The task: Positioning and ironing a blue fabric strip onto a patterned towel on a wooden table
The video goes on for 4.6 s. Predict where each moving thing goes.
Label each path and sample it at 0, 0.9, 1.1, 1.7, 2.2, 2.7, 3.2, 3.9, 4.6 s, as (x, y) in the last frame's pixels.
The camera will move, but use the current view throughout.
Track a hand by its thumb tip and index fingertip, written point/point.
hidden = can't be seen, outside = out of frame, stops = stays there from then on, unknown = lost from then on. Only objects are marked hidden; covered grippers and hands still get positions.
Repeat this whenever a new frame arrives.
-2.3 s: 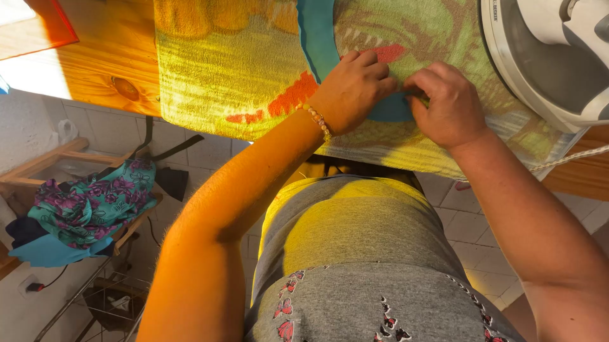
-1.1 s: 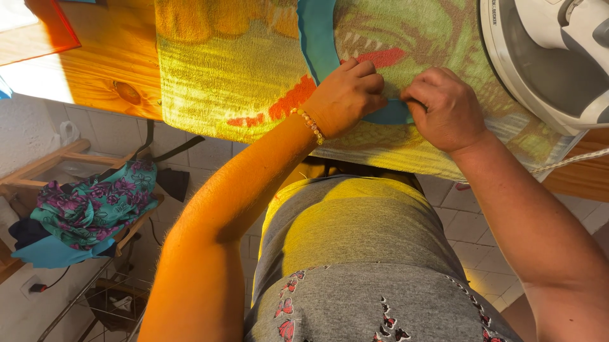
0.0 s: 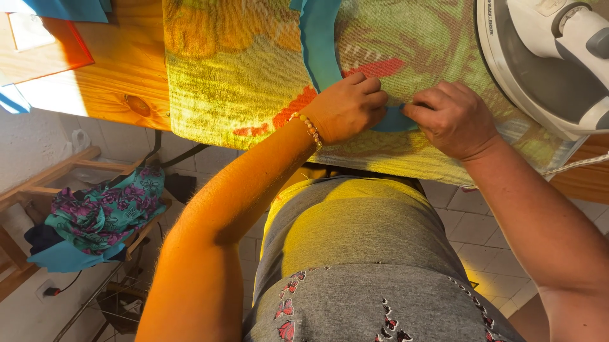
curved blue fabric piece: (328, 78) (328, 79) (327, 79) (327, 79) (328, 79) (328, 79) (348, 105) (334, 84) (335, 85)
left hand: (388, 106)/(374, 114) (388, 112)/(376, 113) (388, 112)/(375, 113) (388, 113)/(375, 114) (387, 113)/(373, 115) (390, 108)/(384, 110) (343, 97)/(346, 96) (353, 145)/(352, 102) (329, 88)/(323, 41)
right hand: (405, 110)/(406, 108) (417, 108)/(410, 108) (421, 106)/(410, 108) (421, 106)/(410, 108) (417, 106)/(410, 109) (423, 104)/(416, 102) (410, 109)/(415, 98) (410, 109)/(416, 100) (407, 114)/(417, 100)

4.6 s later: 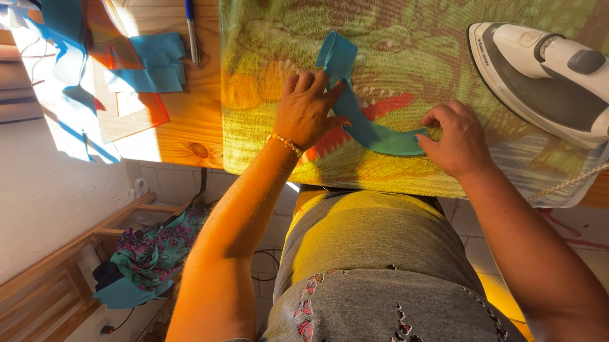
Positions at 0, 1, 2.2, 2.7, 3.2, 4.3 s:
curved blue fabric piece: (354, 118) (354, 120) (343, 103) (341, 95) (352, 117) (349, 110)
left hand: (349, 121)/(341, 85) (347, 104)/(345, 83) (389, 123)/(388, 127) (377, 120)/(385, 118) (326, 124)/(328, 116) (328, 61)/(328, 60)

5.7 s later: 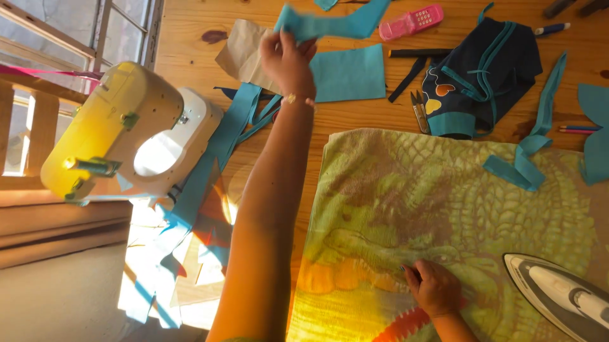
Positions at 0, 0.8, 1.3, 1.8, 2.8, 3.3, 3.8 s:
curved blue fabric piece: (343, 25) (341, 70) (341, 70) hidden hidden hidden hidden
white and grey steam iron: (566, 299) (589, 281) (595, 239) hidden hidden hidden hidden
long blue fabric strip: (202, 176) (202, 176) (202, 176) (202, 176) (225, 193) (212, 224) (259, 228)
left hand: (286, 31)/(288, 36) (379, 268)/(382, 240) (401, 337)/(385, 297) (368, 302)/(374, 284) (182, 248)/(174, 244) (224, 272)/(226, 262) (302, 275)/(296, 273)
right hand: (405, 265)/(418, 275) (566, 292)/(606, 275) outside unknown

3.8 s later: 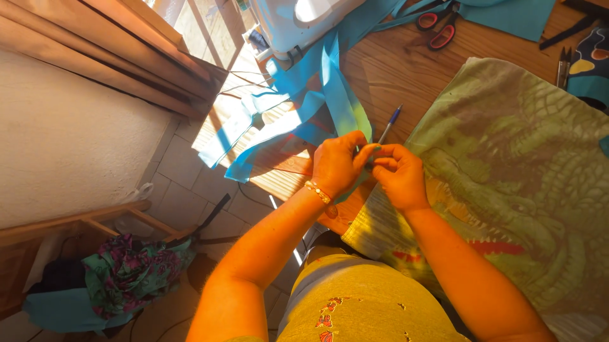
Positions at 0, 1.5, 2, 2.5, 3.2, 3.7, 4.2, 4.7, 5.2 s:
long blue fabric strip: (341, 100) (407, 159) (510, 95) (476, 215) (465, 201) (503, 207) (490, 214) (490, 213) (477, 209)
left hand: (373, 148)/(364, 149) (372, 103)/(382, 97) (406, 37)/(413, 29) (329, 135)/(335, 117) (356, 119)/(351, 110) (532, 265)/(539, 263) (523, 264)/(524, 267) (548, 271)/(535, 272) (534, 269)/(535, 268)
right hand: (369, 170)/(371, 150) (459, 249)/(463, 240) unknown

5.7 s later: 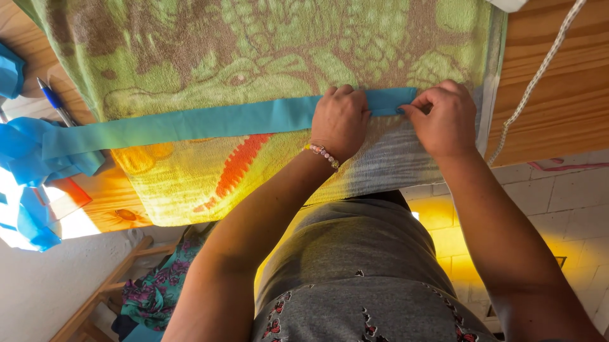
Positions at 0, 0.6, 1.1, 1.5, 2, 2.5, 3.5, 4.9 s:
left hand: (366, 114)/(360, 112) (380, 108)/(376, 88) (383, 106)/(393, 80) (386, 100)/(386, 108) (388, 109)/(382, 113) (387, 106)/(385, 112) (391, 104)/(390, 111) (391, 116)/(392, 114)
right hand: (406, 112)/(416, 110) (409, 108)/(415, 83) (407, 96)/(408, 92) (412, 95)/(406, 105) (410, 99)/(407, 105) (408, 108)/(409, 106) (410, 105)/(418, 103) (412, 111)/(414, 93)

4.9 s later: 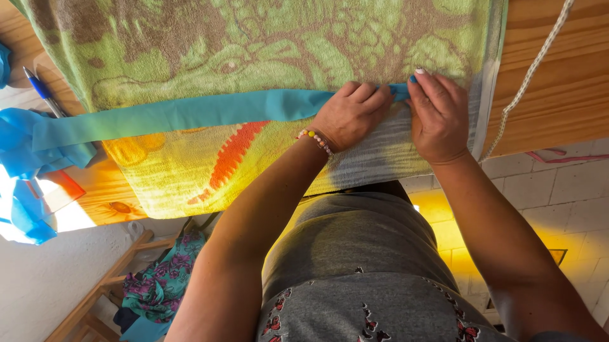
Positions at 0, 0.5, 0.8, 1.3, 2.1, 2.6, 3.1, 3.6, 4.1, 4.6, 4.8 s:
white and grey steam iron: hidden hidden hidden hidden hidden hidden outside (516, 122) (519, 104) (502, 56) (492, 31)
long blue fabric strip: (224, 108) (224, 110) (225, 109) (223, 110) (215, 110) (207, 113) (197, 115) stops
left hand: (385, 103)/(387, 101) (381, 105)/(383, 101) (375, 103)/(374, 104) (373, 98)/(373, 100) (375, 109)/(388, 103) (374, 111)/(387, 103) (373, 114)/(385, 104) (372, 114)/(386, 104) (373, 111)/(392, 103) stops
right hand: (407, 99)/(409, 80) (376, 141)/(404, 81) stops

